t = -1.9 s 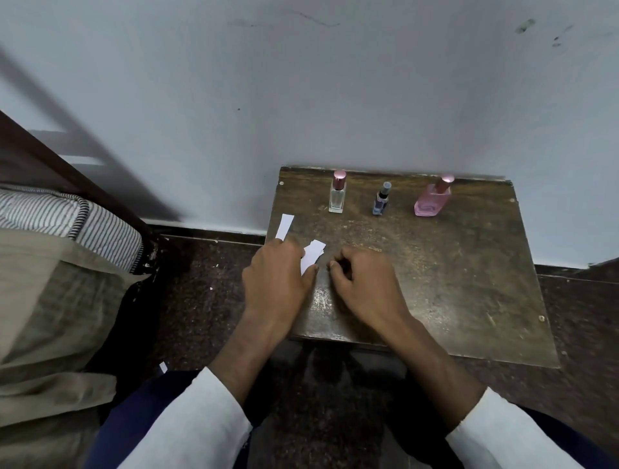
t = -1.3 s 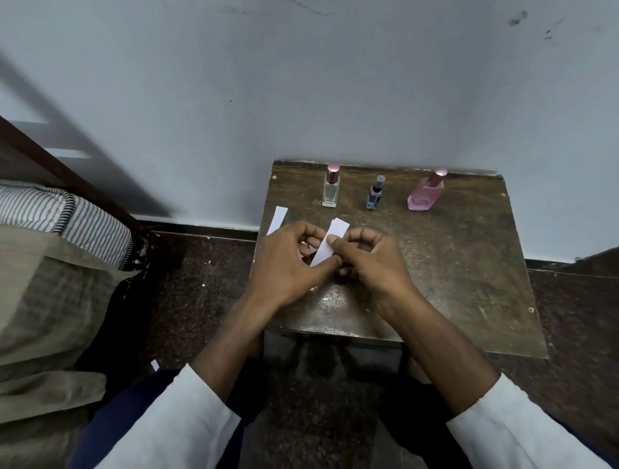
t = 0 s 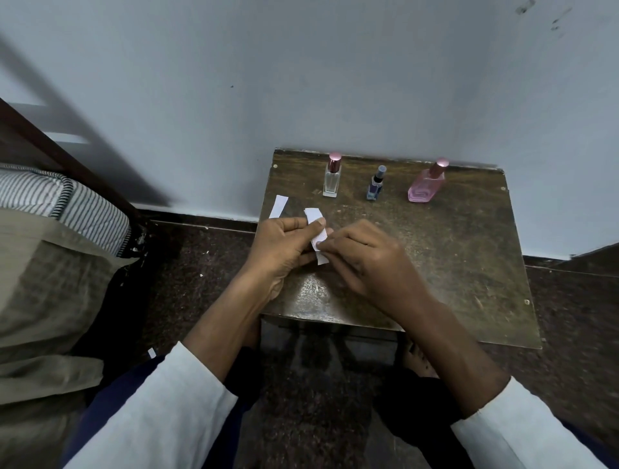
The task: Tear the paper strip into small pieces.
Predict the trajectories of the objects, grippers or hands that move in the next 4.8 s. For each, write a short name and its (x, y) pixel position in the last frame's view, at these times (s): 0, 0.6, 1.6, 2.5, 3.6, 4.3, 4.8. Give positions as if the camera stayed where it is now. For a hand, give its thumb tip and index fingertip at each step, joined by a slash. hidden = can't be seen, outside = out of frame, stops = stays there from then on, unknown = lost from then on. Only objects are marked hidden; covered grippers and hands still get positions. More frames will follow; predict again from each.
white paper strip: (317, 234) (329, 216) (366, 212) (373, 215) (370, 210) (350, 223) (350, 222)
bunch of white paper strips: (317, 237) (314, 236) (330, 240) (338, 224) (300, 248) (304, 238) (292, 240)
left hand: (322, 222)/(324, 231) (309, 215)/(327, 229) (324, 231)/(345, 230) (338, 224)/(346, 235) (307, 227)/(297, 237) (326, 252)/(297, 247) (293, 240)/(281, 248)
right hand: (328, 248)/(325, 240) (328, 242)/(332, 232) (362, 209)/(358, 212) (349, 222)/(350, 215) (360, 221)/(363, 214) (348, 227)/(345, 224) (347, 226)/(345, 225)

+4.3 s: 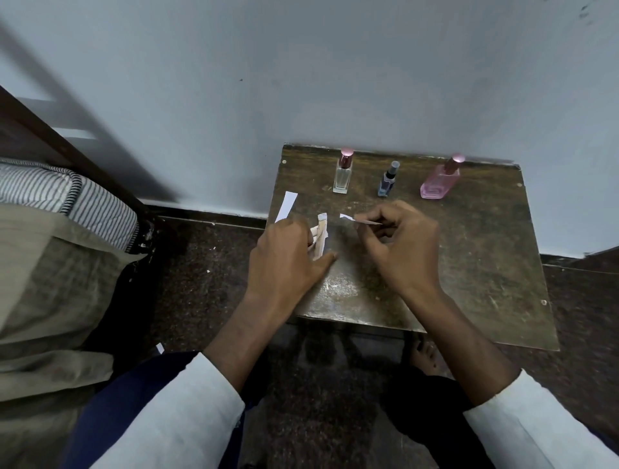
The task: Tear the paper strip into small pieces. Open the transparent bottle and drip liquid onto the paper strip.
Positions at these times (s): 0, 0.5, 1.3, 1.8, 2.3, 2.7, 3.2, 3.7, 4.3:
white paper strip: (362, 220) (362, 220) (353, 237) (351, 255) stops
bunch of white paper strips: (320, 237) (307, 239) (304, 214) stops
transparent glass bottle: (342, 178) (342, 178) (342, 178) (342, 178) (342, 178) (341, 179) (341, 179) (311, 180) (322, 182)
metallic pink bottle cap: (346, 159) (346, 159) (346, 159) (346, 159) (346, 159) (345, 160) (356, 160) (338, 186) hidden
left hand: (337, 250)/(308, 244) (304, 238)/(291, 246) (349, 242)/(341, 237) (337, 236)/(338, 233) (345, 192)/(333, 156) (343, 179)/(341, 154) (342, 185)/(340, 163) (314, 182)/(302, 162) (325, 182)/(310, 160)
right hand: (361, 225)/(358, 221) (359, 224)/(358, 222) (361, 237)/(359, 233) (364, 239)/(354, 229) (358, 176)/(362, 144) (353, 170)/(352, 146) (362, 165)/(364, 147) (335, 193)/(341, 184) (334, 176)/(328, 155)

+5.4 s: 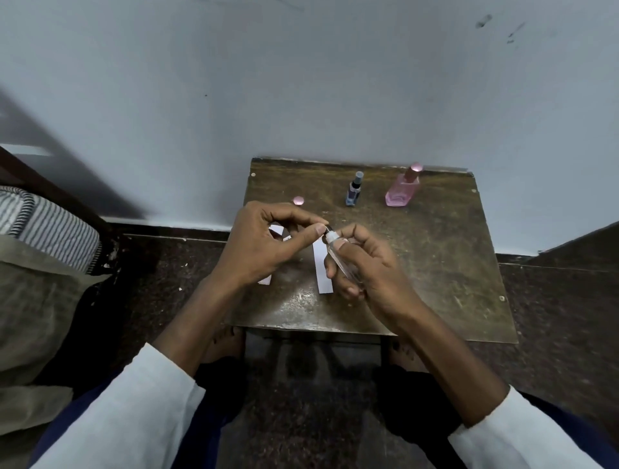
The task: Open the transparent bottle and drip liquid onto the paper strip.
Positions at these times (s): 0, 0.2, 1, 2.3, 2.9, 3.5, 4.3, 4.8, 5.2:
white paper strip: (322, 266) (322, 266) (322, 266) (330, 264) (333, 255) (335, 250) (333, 248) (333, 248) (330, 244)
transparent glass bottle: (344, 257) (348, 254) (366, 257) (379, 245) (357, 257) (361, 252) (373, 255) (380, 265) (388, 262)
left hand: (320, 229)/(322, 225) (321, 225)/(323, 222) (339, 232)/(348, 225) (322, 231)/(320, 227) (319, 228)/(316, 231) (318, 224)/(316, 224) (315, 222)/(313, 222) stops
right hand: (335, 241)/(332, 245) (339, 234)/(332, 244) (355, 237)/(334, 251) (364, 239)/(366, 218) (348, 252)/(344, 235) (353, 244)/(350, 231) (366, 247)/(363, 227) (374, 252)/(368, 240) (379, 251)/(375, 236)

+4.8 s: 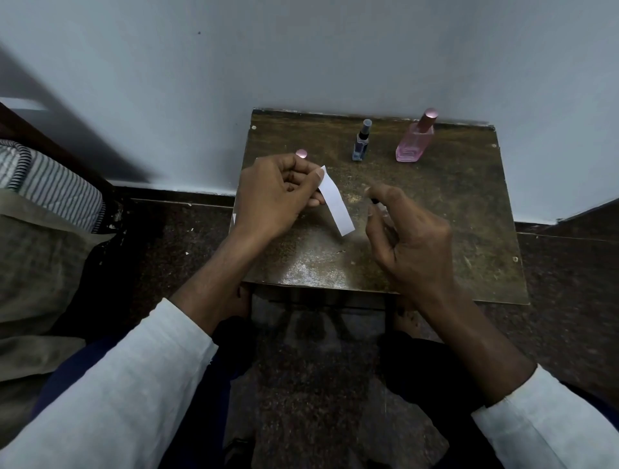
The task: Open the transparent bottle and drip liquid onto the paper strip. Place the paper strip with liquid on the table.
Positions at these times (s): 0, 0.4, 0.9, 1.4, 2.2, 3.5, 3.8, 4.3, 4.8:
white paper strip: (337, 202) (334, 198) (333, 193) (327, 196) (316, 225) (308, 228) (308, 229) (311, 236) (331, 204)
transparent glass bottle: (386, 218) (394, 215) (400, 222) (411, 204) (368, 192) (319, 151) stops
left hand: (317, 171)/(316, 173) (317, 171)/(314, 171) (313, 169)/(311, 169) (310, 170)/(310, 171) (314, 199)/(313, 199) (307, 200)/(309, 194) (309, 201)/(311, 195) (316, 205)/(312, 189) (305, 204)/(311, 205)
right hand: (380, 202)/(374, 191) (385, 202)/(381, 186) (393, 207)/(387, 193) (390, 197)/(410, 173) (362, 184)/(373, 167) (328, 150)/(328, 132) (327, 154)/(331, 128) (320, 214)/(322, 200) (351, 183)/(355, 183)

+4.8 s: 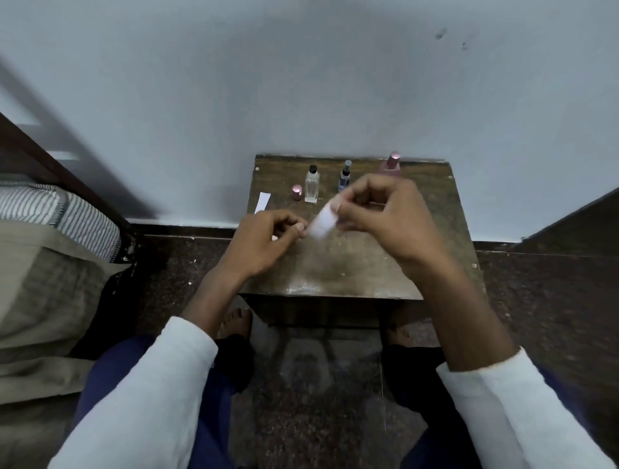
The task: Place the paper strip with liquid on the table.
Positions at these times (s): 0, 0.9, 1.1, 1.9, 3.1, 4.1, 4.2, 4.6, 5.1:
white paper strip: (323, 221) (342, 255) (343, 233) (351, 244) (447, 193) (350, 236) (351, 232) (355, 224) (355, 222)
left hand: (303, 227)/(307, 228) (301, 238)/(306, 237) (300, 233)/(305, 232) (303, 235)/(309, 234) (307, 235)/(312, 235) (335, 231)/(333, 250) (332, 225)/(335, 251) (333, 236)/(336, 248) (337, 228)/(338, 242)
right hand: (336, 208)/(339, 207) (362, 248)/(369, 248) (351, 238)/(359, 231) (365, 248)/(372, 244) (405, 215)/(401, 210) (366, 229)/(367, 232) (369, 223)/(369, 225) (371, 212)/(371, 215) (371, 212)/(372, 215)

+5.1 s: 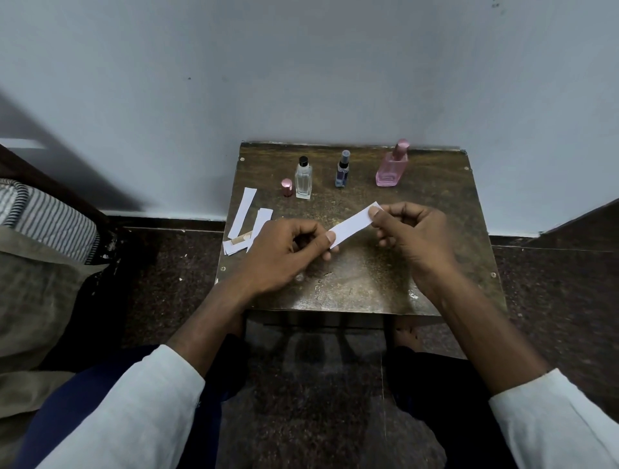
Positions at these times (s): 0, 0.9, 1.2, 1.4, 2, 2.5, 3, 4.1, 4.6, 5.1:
white paper strip: (354, 224) (360, 230) (411, 182) (367, 234) (363, 250) (357, 251) (352, 235) (338, 223) (340, 218) (341, 225)
left hand: (331, 233)/(333, 250) (309, 234)/(310, 233) (307, 242)/(312, 236) (306, 240)/(311, 234) (306, 239)/(310, 236) (305, 239)/(310, 235) (305, 237)/(310, 234) (312, 222)/(315, 228) (319, 223)/(320, 232) (303, 217)/(316, 223)
right hand: (373, 212)/(375, 215) (370, 225)/(371, 227) (393, 211)/(388, 215) (380, 219)/(387, 226) (368, 239)/(375, 245) (361, 244)/(368, 246) (374, 215)/(379, 221) (361, 231)/(365, 230) (366, 224)/(372, 217) (393, 243)/(393, 227)

